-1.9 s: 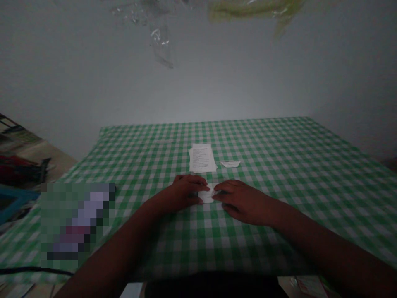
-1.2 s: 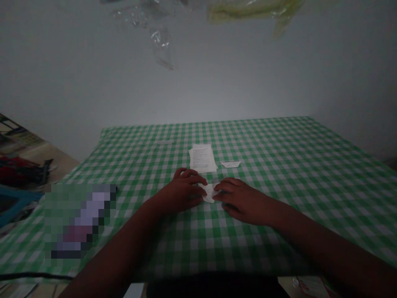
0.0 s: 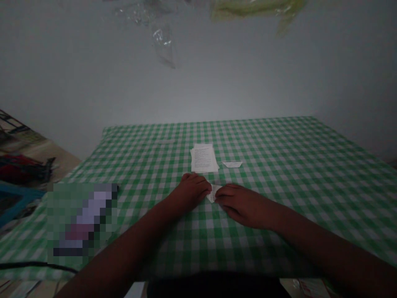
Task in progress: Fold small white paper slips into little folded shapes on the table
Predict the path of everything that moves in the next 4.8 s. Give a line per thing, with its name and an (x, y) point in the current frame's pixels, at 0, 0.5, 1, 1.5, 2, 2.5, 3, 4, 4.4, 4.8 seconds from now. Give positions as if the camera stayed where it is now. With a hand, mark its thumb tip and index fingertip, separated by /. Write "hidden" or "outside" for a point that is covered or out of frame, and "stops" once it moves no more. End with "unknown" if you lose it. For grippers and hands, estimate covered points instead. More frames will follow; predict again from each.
left hand: (208, 192)/(210, 194) (211, 193)/(214, 193) (212, 192)/(212, 193) (211, 203)/(211, 196) (212, 201)/(212, 194) (211, 199)/(212, 195) stops
right hand: (224, 208)/(214, 206) (225, 208)/(213, 206) (222, 211)/(215, 208) (224, 207)/(214, 205) (224, 209)/(212, 204) (222, 209)/(213, 206) (221, 209)/(212, 199) (224, 198)/(214, 192) stops

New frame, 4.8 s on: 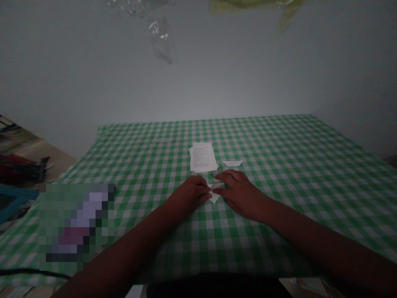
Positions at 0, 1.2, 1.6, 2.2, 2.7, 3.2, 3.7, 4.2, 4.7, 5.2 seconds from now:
left hand: (211, 197)/(213, 195) (210, 197)/(212, 192) (210, 197)/(212, 191) (201, 189)/(207, 191) (211, 199)/(209, 193) (210, 197)/(213, 191) (211, 197)/(211, 195) (213, 197)/(211, 193) (210, 195)/(210, 194) (213, 198)/(211, 194)
right hand: (225, 196)/(214, 192) (213, 202)/(211, 191) (214, 200)/(212, 192) (215, 201)/(213, 191) (219, 195)/(216, 193) (221, 196)/(215, 193) (222, 198)/(215, 193) (222, 201)/(215, 200) (224, 207)/(215, 202) (229, 206)/(219, 205)

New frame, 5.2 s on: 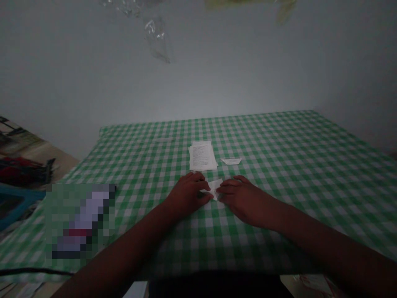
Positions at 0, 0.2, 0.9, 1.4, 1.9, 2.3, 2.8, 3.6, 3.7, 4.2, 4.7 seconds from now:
white paper slip: (214, 189) (215, 190) (217, 192) (218, 201) stops
left hand: (212, 197)/(211, 192) (212, 199)/(212, 195) (217, 202)/(214, 199) (217, 207)/(218, 200) (217, 207)/(219, 199) (215, 204)/(219, 199) (216, 204)/(219, 199) (216, 206)/(219, 198) (217, 207)/(219, 199) (214, 202)/(219, 199) (215, 202)/(219, 199)
right hand: (228, 204)/(218, 203) (228, 198)/(216, 192) (225, 190)/(220, 181) (222, 195)/(222, 187) (224, 196)/(224, 189) (224, 196)/(226, 188) (223, 204)/(225, 195) (222, 208)/(225, 196) (222, 207)/(226, 195) (224, 190)/(229, 184) (223, 208)/(227, 196)

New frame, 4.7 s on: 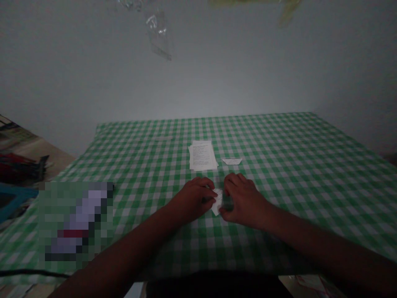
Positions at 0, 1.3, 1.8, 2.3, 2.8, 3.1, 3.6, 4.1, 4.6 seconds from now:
left hand: (214, 202)/(219, 198) (214, 202)/(217, 200) (213, 202)/(217, 199) (213, 202)/(217, 199) (214, 202)/(216, 201) (213, 202)/(216, 199) (209, 209)/(215, 197) (208, 207)/(213, 198) (207, 206)/(214, 199)
right hand: (222, 208)/(227, 196) (223, 195)/(229, 187) (222, 202)/(227, 191) (224, 207)/(227, 195) (223, 206)/(225, 193) (223, 187)/(229, 181) (231, 179)/(230, 181) (228, 195)/(224, 195) (220, 206)/(217, 202)

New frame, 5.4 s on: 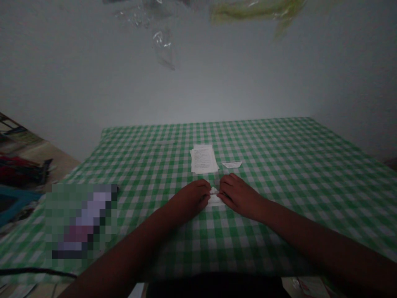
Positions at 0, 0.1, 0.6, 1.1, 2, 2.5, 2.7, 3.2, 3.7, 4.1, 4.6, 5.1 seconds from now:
left hand: (209, 197)/(212, 199) (209, 197)/(212, 199) (207, 195)/(209, 194) (207, 194)/(209, 193) (209, 196)/(213, 191) (202, 199)/(215, 193) (210, 196)/(213, 193) (210, 196)/(213, 192) (209, 200)/(212, 195) (216, 203)/(215, 193) (216, 206)/(215, 192) (214, 205)/(217, 194)
right hand: (219, 195)/(220, 195) (219, 194)/(220, 194) (218, 192)/(220, 193) (218, 191)/(221, 193) (219, 190)/(221, 192) (219, 190)/(221, 192) (217, 192)/(218, 188) (218, 194)/(221, 175) (232, 187)/(229, 175) (221, 196)/(221, 191) (222, 184)/(228, 182) (219, 196)/(223, 191)

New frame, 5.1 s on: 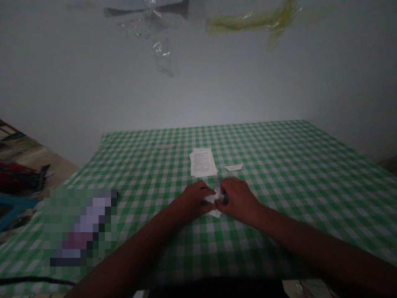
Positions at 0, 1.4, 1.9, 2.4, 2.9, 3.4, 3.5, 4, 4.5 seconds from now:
left hand: (214, 208)/(217, 197) (209, 212)/(218, 202) (209, 211)/(220, 197) (209, 211)/(220, 196) (209, 212)/(220, 196) (209, 212)/(220, 196) (209, 212)/(220, 196) (209, 213)/(219, 196) (209, 211)/(220, 187)
right hand: (219, 199)/(223, 194) (215, 212)/(220, 202) (219, 195)/(225, 189) (221, 190)/(227, 185) (221, 192)/(227, 187) (219, 197)/(225, 191) (220, 190)/(227, 186) (220, 192)/(223, 191) (223, 188)/(226, 186)

